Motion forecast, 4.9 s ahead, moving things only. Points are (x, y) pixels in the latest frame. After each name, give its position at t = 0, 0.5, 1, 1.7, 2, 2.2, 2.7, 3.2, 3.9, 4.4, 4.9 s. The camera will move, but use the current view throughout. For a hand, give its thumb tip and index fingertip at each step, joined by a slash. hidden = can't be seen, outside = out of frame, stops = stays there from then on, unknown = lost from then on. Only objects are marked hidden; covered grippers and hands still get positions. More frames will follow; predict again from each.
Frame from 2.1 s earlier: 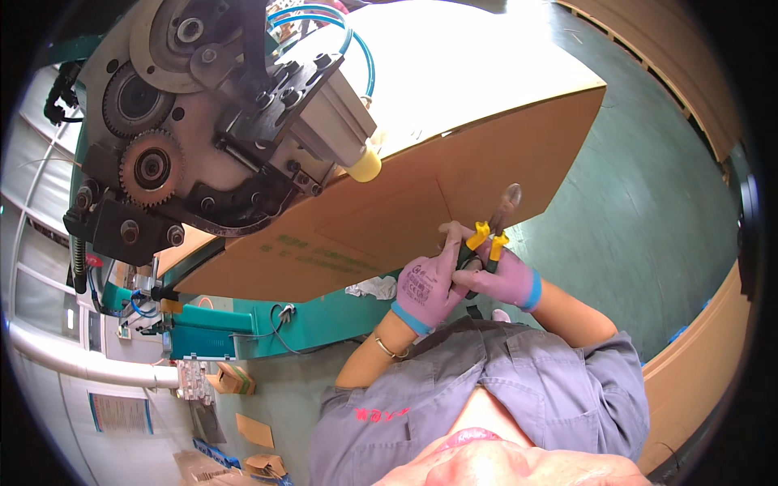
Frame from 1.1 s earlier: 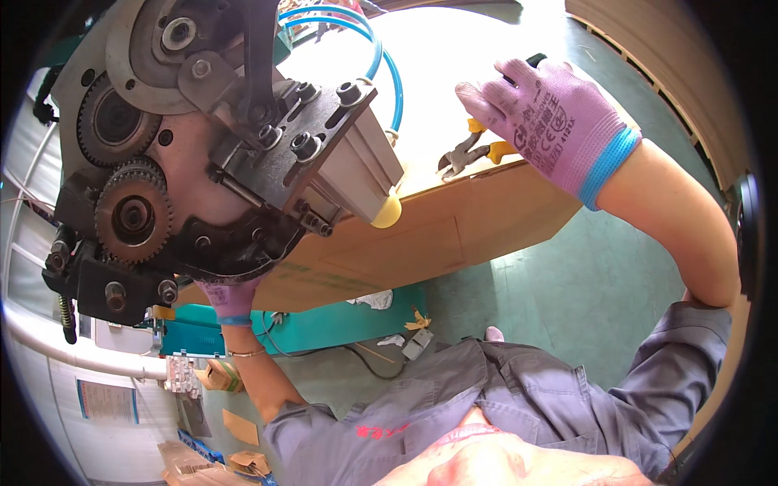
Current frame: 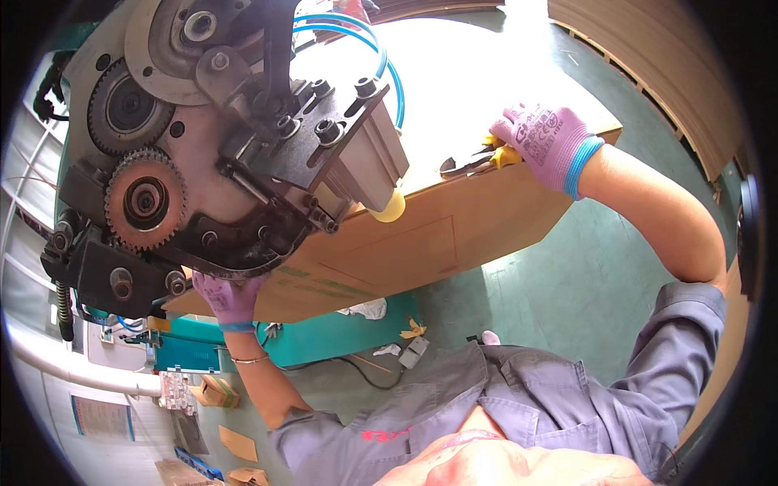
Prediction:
yellow and black handled cutting pliers: (486, 158) (479, 151) (494, 152) (507, 197) (449, 158) (426, 161) (415, 163) (424, 164) (412, 171) (415, 177) (437, 169)
large brown cardboard box with green print: (425, 200) (427, 198) (431, 190) (422, 189) (411, 193) (409, 204) (409, 210) (407, 203) (400, 206) (396, 205) (410, 199)
right hand: (525, 150)/(503, 127) (533, 152)/(493, 110) (549, 167)/(534, 155) (545, 188)/(516, 147) (490, 144)/(455, 100) (466, 145)/(429, 107) (438, 136)/(419, 110) (466, 156)/(448, 128) (441, 154)/(434, 131) (469, 181)/(455, 154) (480, 201)/(478, 193)

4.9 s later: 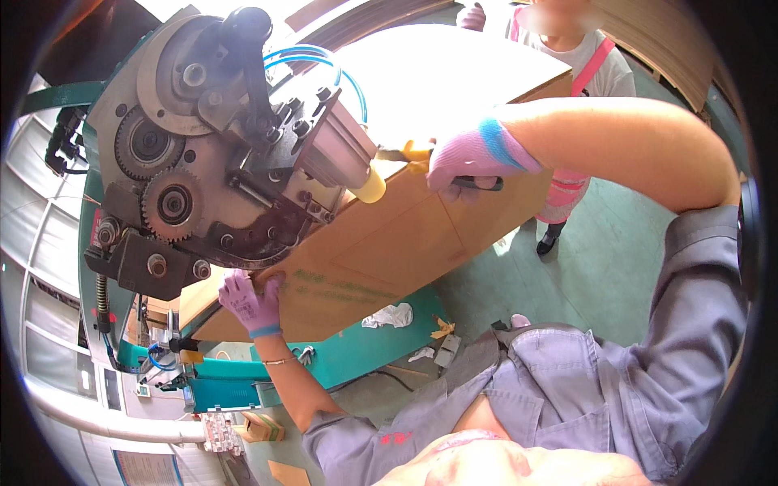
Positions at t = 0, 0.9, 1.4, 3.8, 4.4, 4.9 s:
yellow and black handled cutting pliers: (411, 154) (389, 170) (406, 151) hidden hidden hidden
large brown cardboard box with green print: (404, 194) (375, 219) (399, 195) (395, 197) (395, 197) (396, 209)
left hand: (278, 273)/(246, 267) (270, 283)/(234, 268) (273, 278)/(243, 272) (38, 122)/(42, 118) (169, 292)/(139, 277) (296, 267)/(241, 227)
right hand: (453, 171)/(453, 167) (452, 183)/(421, 161) (430, 187)/(423, 170) (541, 221)/(527, 182) (605, 93)/(604, 71) (578, 75)/(563, 54)

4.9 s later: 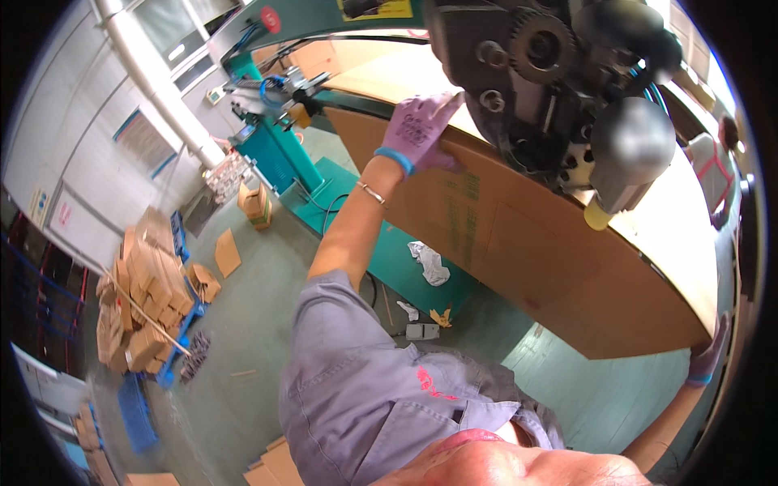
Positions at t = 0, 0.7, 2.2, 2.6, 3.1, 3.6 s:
large brown cardboard box with green print: (547, 225) (550, 237) (545, 223) (538, 210) (541, 207) (506, 198)
left hand: (455, 167)/(458, 96) (438, 167)/(430, 136) (448, 169)/(444, 126) (445, 164)/(446, 120) (431, 157)/(426, 115) (398, 143)/(395, 106)
right hand: (706, 332)/(717, 309) (713, 316)/(710, 304) (716, 324)/(713, 309) (715, 309)/(712, 296) (718, 307)/(719, 291) (699, 299)/(695, 284)

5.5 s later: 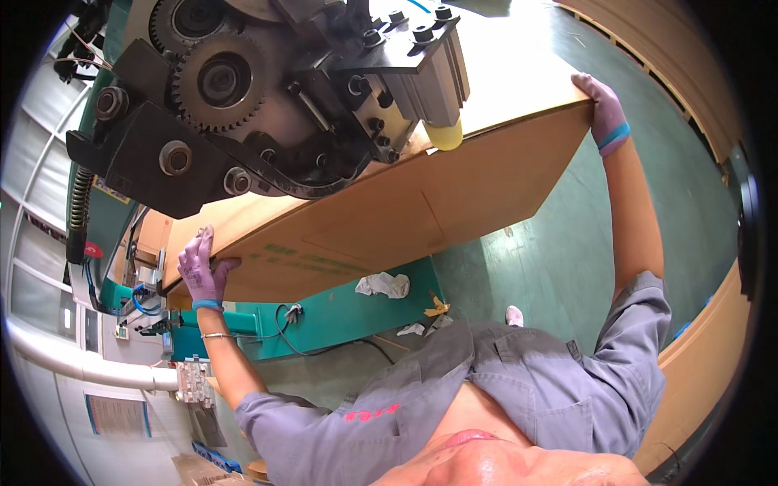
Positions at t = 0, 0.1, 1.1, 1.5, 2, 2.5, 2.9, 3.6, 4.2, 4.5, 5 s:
large brown cardboard box with green print: (401, 176) (402, 176) (399, 182) (394, 185) (395, 186) (397, 186) (396, 185) (397, 185) (395, 184) (399, 184) (417, 180)
right hand: (581, 73)/(567, 72) (582, 74)/(569, 70) (486, 113)/(484, 99) (483, 110)/(483, 96) (484, 114)/(483, 95) (486, 110)/(484, 94) (487, 111)/(486, 94) (484, 111)/(486, 97) (482, 109)/(485, 96) (495, 111)/(496, 92) (521, 99)/(522, 82)

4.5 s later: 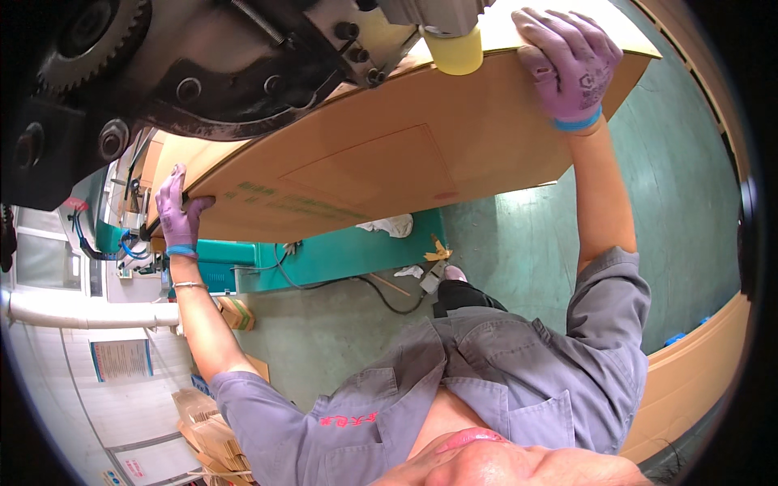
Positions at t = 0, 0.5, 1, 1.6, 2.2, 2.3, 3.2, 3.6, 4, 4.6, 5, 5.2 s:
large brown cardboard box with green print: (395, 119) (416, 117) (410, 116) (405, 112) (414, 118) (412, 118) (443, 106) (433, 104) (416, 107) (439, 103) (438, 104) (427, 106)
left hand: (207, 198)/(182, 167) (219, 190)/(190, 160) (225, 189)/(193, 159) (223, 185)/(195, 154) (216, 183)/(194, 154) (214, 184)/(192, 155) (236, 174)/(211, 152) (245, 178)/(211, 159) (247, 174)/(215, 147) (282, 161)/(260, 143) (284, 162)/(253, 138) (280, 161)/(244, 131)
right hand: (529, 42)/(532, 20) (565, 40)/(567, 21) (567, 37)/(557, 15) (566, 34)/(553, 15) (556, 31)/(557, 17) (558, 32)/(556, 16) (617, 38)/(609, 19) (617, 35)/(604, 14) (620, 35)/(607, 12) (649, 43)/(636, 18) stops

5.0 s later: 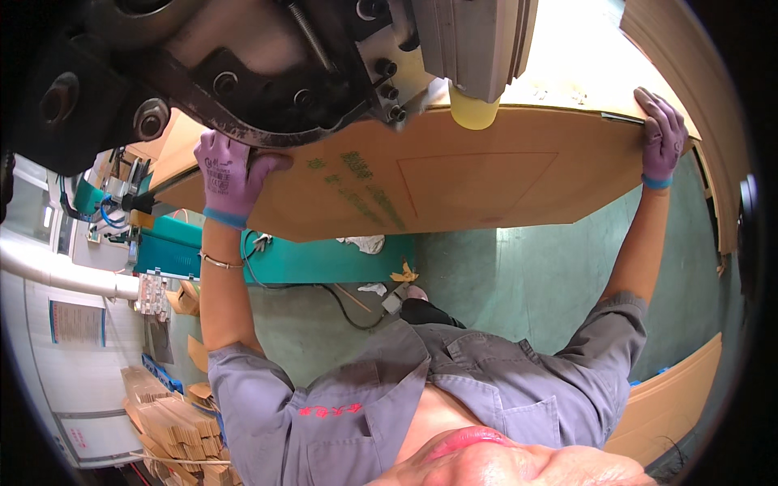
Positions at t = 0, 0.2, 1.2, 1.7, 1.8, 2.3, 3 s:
large brown cardboard box with green print: (444, 140) (433, 139) (468, 139) (447, 140) (445, 139) (466, 138) (481, 139)
left hand: (286, 162)/(261, 133) (281, 160)/(253, 124) (264, 162)/(229, 144) (271, 163)/(244, 133) (267, 160)/(241, 126) (295, 162)/(262, 134) (308, 150)/(303, 139)
right hand: (646, 117)/(640, 94) (645, 112)/(640, 88) (671, 126)/(667, 102) (607, 112)/(604, 89) (607, 109)/(605, 86) (629, 111)/(624, 84) (642, 113)/(634, 87)

